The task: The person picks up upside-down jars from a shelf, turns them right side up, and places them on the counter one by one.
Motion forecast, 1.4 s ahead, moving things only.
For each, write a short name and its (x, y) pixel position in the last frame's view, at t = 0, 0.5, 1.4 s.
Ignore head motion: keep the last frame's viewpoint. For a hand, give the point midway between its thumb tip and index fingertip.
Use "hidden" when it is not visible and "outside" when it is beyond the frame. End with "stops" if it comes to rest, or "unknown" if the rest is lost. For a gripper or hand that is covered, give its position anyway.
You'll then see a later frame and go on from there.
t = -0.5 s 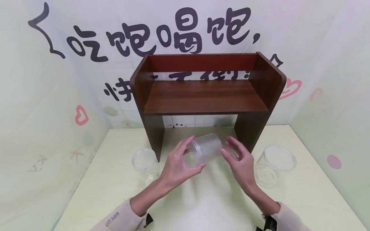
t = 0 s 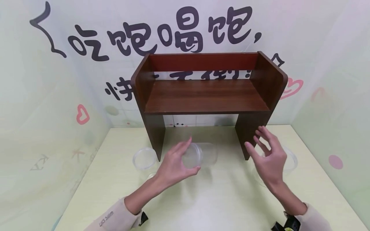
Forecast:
clear plastic jar with lid: (201, 155) (197, 160) (194, 170)
left hand: (191, 152) (190, 155) (190, 165)
right hand: (247, 135) (263, 124) (258, 117)

